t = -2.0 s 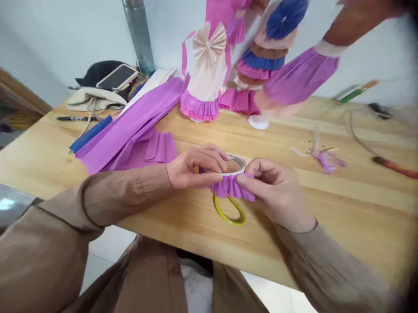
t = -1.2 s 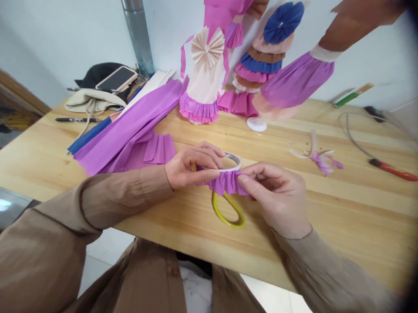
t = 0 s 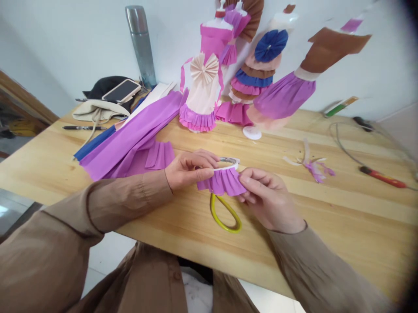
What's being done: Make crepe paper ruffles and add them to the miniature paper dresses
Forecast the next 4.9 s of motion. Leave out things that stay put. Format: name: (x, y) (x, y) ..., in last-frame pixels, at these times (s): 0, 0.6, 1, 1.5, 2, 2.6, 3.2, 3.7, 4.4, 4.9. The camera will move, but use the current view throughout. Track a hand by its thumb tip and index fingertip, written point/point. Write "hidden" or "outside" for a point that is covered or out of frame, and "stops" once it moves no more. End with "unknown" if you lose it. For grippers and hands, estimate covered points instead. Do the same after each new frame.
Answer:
purple crepe paper ruffle with white tape roll: (223, 179) (222, 172) (223, 168) (239, 186) (222, 162) (213, 155) (208, 152) (214, 158) (215, 172) (225, 191)
scissors with yellow and red handles: (222, 205) (222, 205) (222, 205) (222, 205) (222, 205) (222, 196) (237, 188) (251, 171) (243, 173) (247, 172)
left hand: (216, 175)/(216, 178) (215, 165)/(217, 169) (214, 157)/(210, 172) (231, 202)/(220, 196) (211, 164)/(209, 174) (214, 161)/(216, 164) (206, 150)/(209, 158) (215, 162)/(218, 165) (207, 174)/(215, 176) (221, 206)/(220, 208)
right hand: (240, 176)/(244, 189) (243, 175)/(234, 188) (248, 169)/(232, 184) (241, 169)/(239, 173) (224, 185)/(223, 186) (227, 202)/(224, 177) (239, 193)/(233, 177) (236, 180)/(244, 166) (237, 175)/(238, 168) unknown

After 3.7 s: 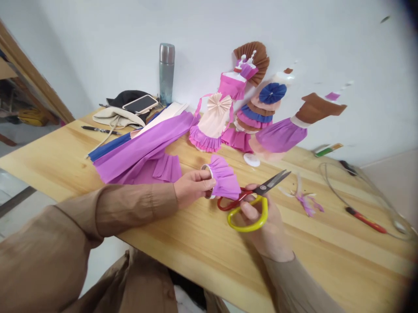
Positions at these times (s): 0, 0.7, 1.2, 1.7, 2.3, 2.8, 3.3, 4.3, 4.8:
purple crepe paper ruffle with white tape roll: (221, 178) (221, 191) (227, 210) (226, 205) (212, 165) (213, 158) (213, 161) (211, 162) (215, 164)
scissors with yellow and red handles: (255, 197) (248, 196) (251, 196) (253, 196) (239, 201) (225, 198) (225, 198) (226, 200) (229, 203)
left hand: (224, 182)/(223, 185) (214, 192)/(220, 195) (222, 225)/(220, 226) (226, 203)/(223, 207) (214, 168)/(218, 158) (214, 164)/(216, 155) stops

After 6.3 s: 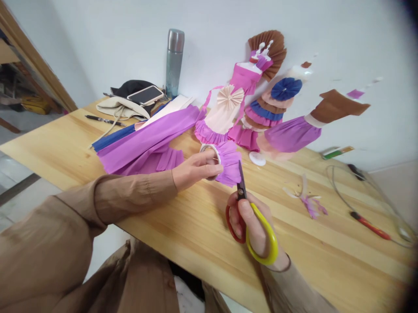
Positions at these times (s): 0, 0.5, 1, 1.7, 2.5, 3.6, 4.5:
left hand: (231, 169)/(219, 170) (225, 159)/(208, 167) (227, 165)/(213, 171) (224, 156)/(210, 164) stops
right hand: (238, 198)/(231, 208) (238, 206)/(223, 206) (242, 209)/(224, 203) (239, 212)/(223, 203) (238, 210)/(224, 206) (239, 210)/(224, 206) (235, 205)/(230, 219)

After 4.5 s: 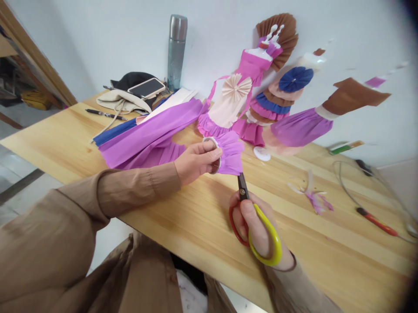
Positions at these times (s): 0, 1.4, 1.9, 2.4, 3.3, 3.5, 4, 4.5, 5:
purple crepe paper ruffle with white tape roll: (227, 153) (234, 168) (234, 167) (234, 167) (230, 162) (229, 159) (233, 164) (234, 164) (227, 171)
left hand: (231, 151)/(216, 159) (236, 166)/(226, 174) (237, 166)/(223, 176) (238, 165)/(219, 174) (235, 169)/(234, 163) (233, 165)/(231, 160) (233, 174)/(241, 162) (235, 177)/(241, 163) (221, 171)/(237, 167)
right hand: (241, 200)/(235, 214) (247, 206)/(233, 206) (251, 203)/(236, 209) (250, 201)/(238, 212) (240, 206)/(231, 208) (240, 209)/(230, 210) (247, 206)/(232, 205) (246, 206)/(231, 202) (250, 205)/(233, 202)

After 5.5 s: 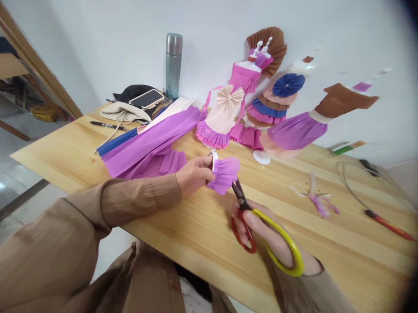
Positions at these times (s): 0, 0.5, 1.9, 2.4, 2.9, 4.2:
scissors with yellow and red handles: (248, 213) (317, 191) (262, 212) (251, 214) (243, 212) (237, 205)
left hand: (217, 181)/(224, 171) (227, 185)/(230, 173) (223, 165)/(221, 165) (226, 165)/(222, 164) (227, 166)/(223, 165) (231, 173)/(227, 170)
right hand: (243, 213)/(237, 222) (284, 193)/(284, 194) (271, 224)/(240, 210) (247, 219)/(227, 206) (226, 210)/(228, 207) (233, 205)/(220, 203)

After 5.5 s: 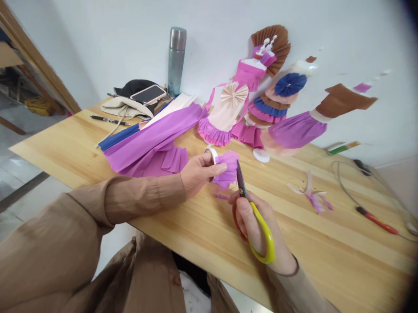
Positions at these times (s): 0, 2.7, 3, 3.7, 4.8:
purple crepe paper ruffle with white tape roll: (224, 168) (228, 173) (230, 174) (232, 181) (230, 174)
scissors with yellow and red handles: (244, 201) (249, 203) (250, 206) (251, 207) (247, 205)
left hand: (235, 166)/(229, 166) (241, 179)/(233, 176) (242, 182)/(232, 179) (244, 196)/(234, 189) (241, 180)/(233, 177)
right hand: (235, 197)/(226, 205) (242, 202)/(233, 212) (251, 208)/(235, 210) (253, 207)/(237, 210) (247, 206)/(230, 203)

